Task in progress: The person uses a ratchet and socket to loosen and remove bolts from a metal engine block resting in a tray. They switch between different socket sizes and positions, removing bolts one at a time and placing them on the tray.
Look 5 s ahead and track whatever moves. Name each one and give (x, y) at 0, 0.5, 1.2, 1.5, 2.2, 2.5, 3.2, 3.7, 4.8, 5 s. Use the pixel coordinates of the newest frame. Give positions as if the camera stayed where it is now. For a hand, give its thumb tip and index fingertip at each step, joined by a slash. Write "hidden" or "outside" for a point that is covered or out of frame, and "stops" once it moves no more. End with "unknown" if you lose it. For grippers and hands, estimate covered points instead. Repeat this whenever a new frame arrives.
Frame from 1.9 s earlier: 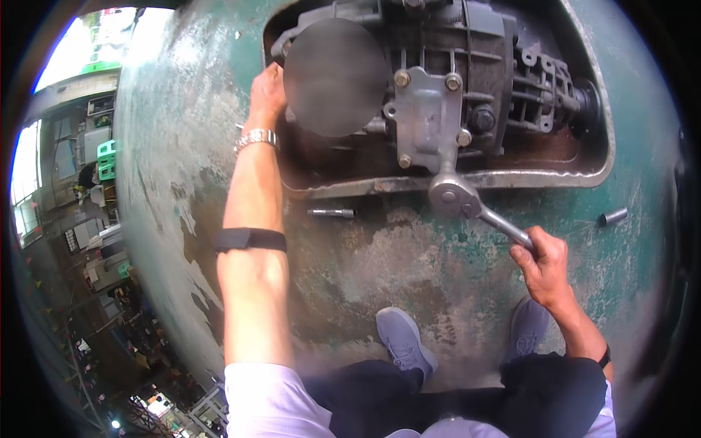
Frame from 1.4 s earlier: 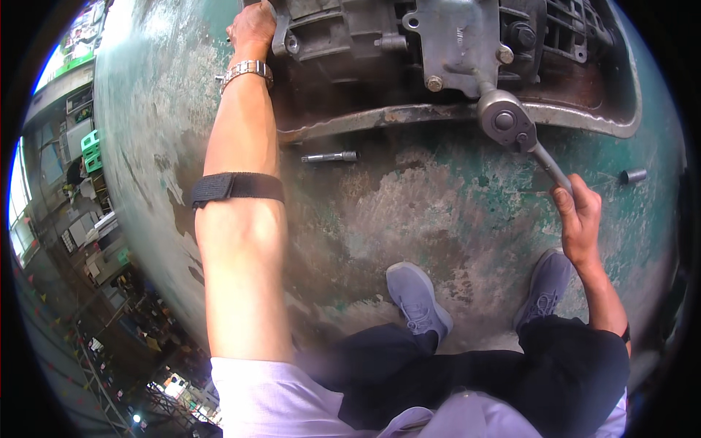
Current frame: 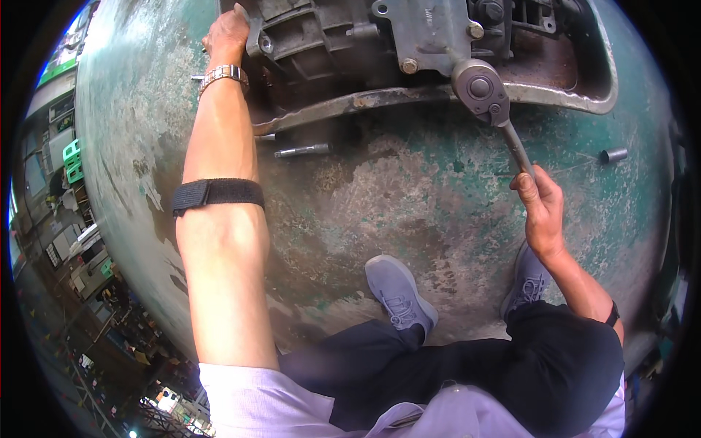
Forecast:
steel ratchet wrench with socket: (505, 126) (504, 134) (507, 120) outside (453, 1) outside outside outside outside (432, 10)
left hand: (237, 14)/(235, 19) (242, 9)/(242, 23) (241, 26)/(230, 29) outside (385, 15)/outside (379, 21)/outside outside (338, 1)/outside outside outside
right hand: (521, 175)/(515, 190) (514, 178)/(517, 194) (539, 159)/(557, 163) (571, 23)/(584, 15) (525, 16)/(542, 4) outside outside outside (521, 18)/(529, 17) (509, 70)/(506, 55)

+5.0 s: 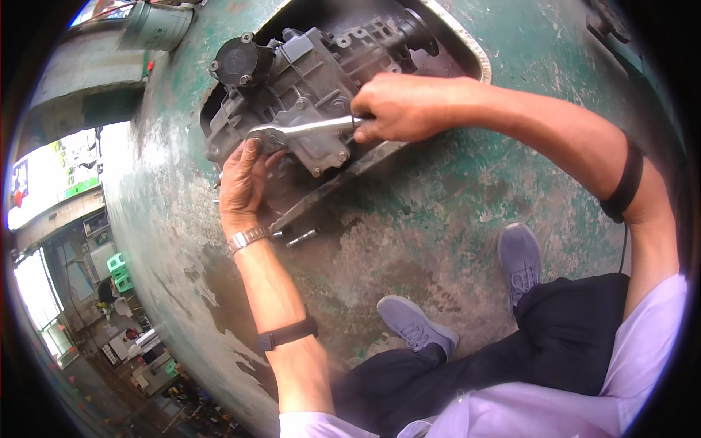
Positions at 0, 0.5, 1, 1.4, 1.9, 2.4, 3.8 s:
steel ratchet wrench with socket: (307, 128) (275, 87) (322, 150) (323, 133) (326, 111) (312, 163) (288, 79)
left hand: (249, 143)/(264, 132) (256, 142)/(267, 134) (260, 137)/(262, 133) stops
right hand: (361, 140)/(367, 123) (314, 17)/(311, 15) (387, 190)/(392, 175) (393, 167)/(406, 151) (393, 111)/(396, 100) (366, 233)/(387, 220) (336, 18)/(338, 13)

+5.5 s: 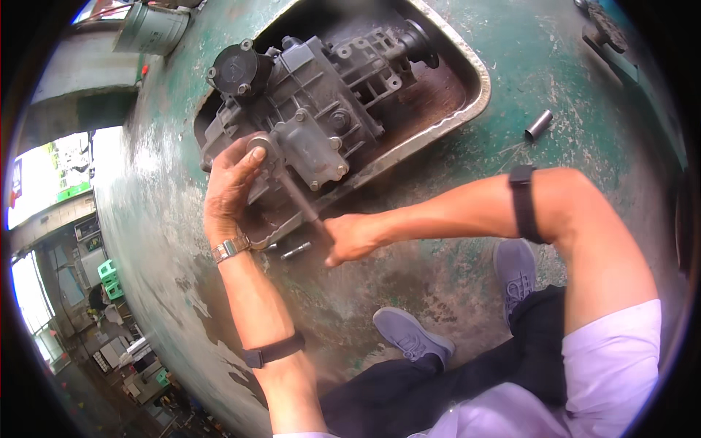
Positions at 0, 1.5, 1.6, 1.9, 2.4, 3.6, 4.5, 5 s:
steel ratchet wrench with socket: (296, 195) (319, 166) (320, 154) (278, 84) (298, 194) (296, 194) (325, 130) (294, 194)
right hand: (332, 268)/(335, 241) (368, 224)/(379, 212) (377, 195)/(387, 183) (313, 25)/(310, 20) (331, 262)/(342, 250) (330, 263)/(340, 250) (394, 132)/(401, 125) (333, 269)/(343, 257)

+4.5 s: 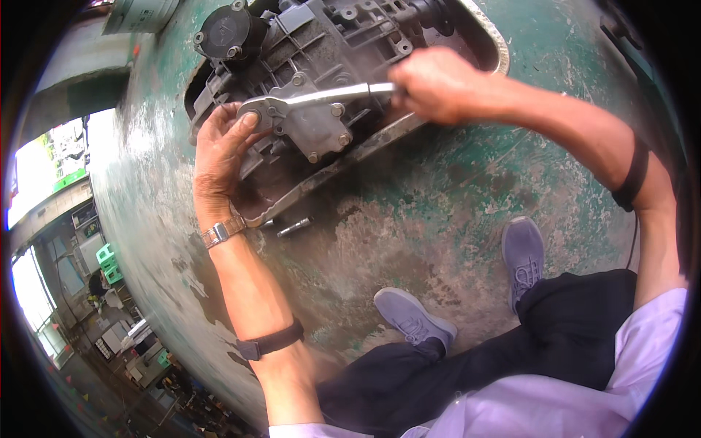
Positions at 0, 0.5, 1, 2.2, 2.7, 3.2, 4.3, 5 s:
steel ratchet wrench with socket: (325, 96) (291, 167) (274, 54) (271, 55) (292, 175) (320, 89) (314, 138) (315, 146)
right hand: (402, 101)/(411, 94) (333, 249)/(344, 235) outside outside (335, 259)/(339, 231) (396, 98)/(402, 88) (379, 200)/(393, 188) (380, 202)/(383, 186)

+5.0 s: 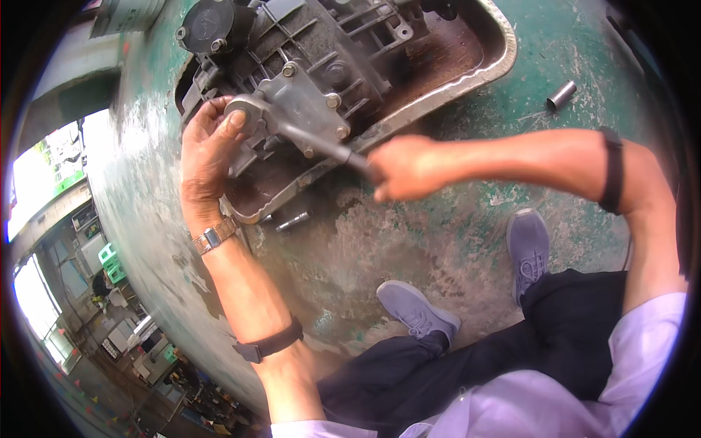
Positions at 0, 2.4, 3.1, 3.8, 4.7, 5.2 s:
steel ratchet wrench with socket: (310, 139) (339, 68) (341, 125) (325, 148) (288, 43) (266, 170)
left hand: (239, 110)/(240, 101) (277, 91)/(273, 87) (280, 97)/(280, 89) (260, 109)/(251, 100) (240, 109)/(244, 99) (241, 117)/(242, 104)

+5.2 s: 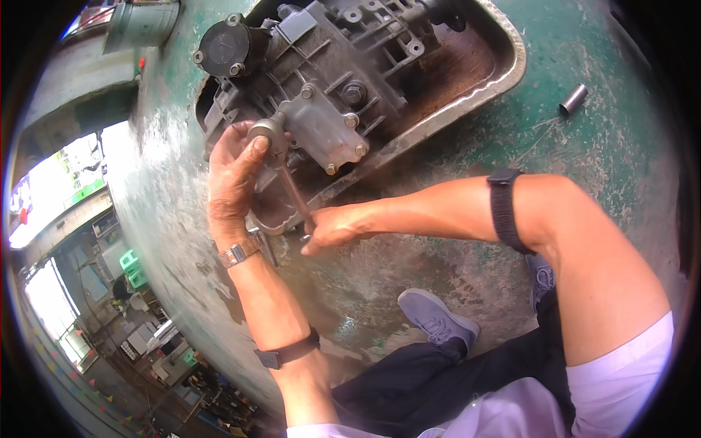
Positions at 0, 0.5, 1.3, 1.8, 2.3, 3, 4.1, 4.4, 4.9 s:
steel ratchet wrench with socket: (289, 186) (319, 80) (287, 185) (285, 70) (321, 169) (304, 70) (336, 129) (310, 65) (296, 179)
right hand: (312, 257)/(315, 239) (398, 58)/(403, 46) (307, 259)/(314, 249) outside (375, 228)/(377, 214) (380, 21)/(375, 19) (407, 167)/(427, 156) (375, 14)/(377, 9) (327, 255)/(343, 249)

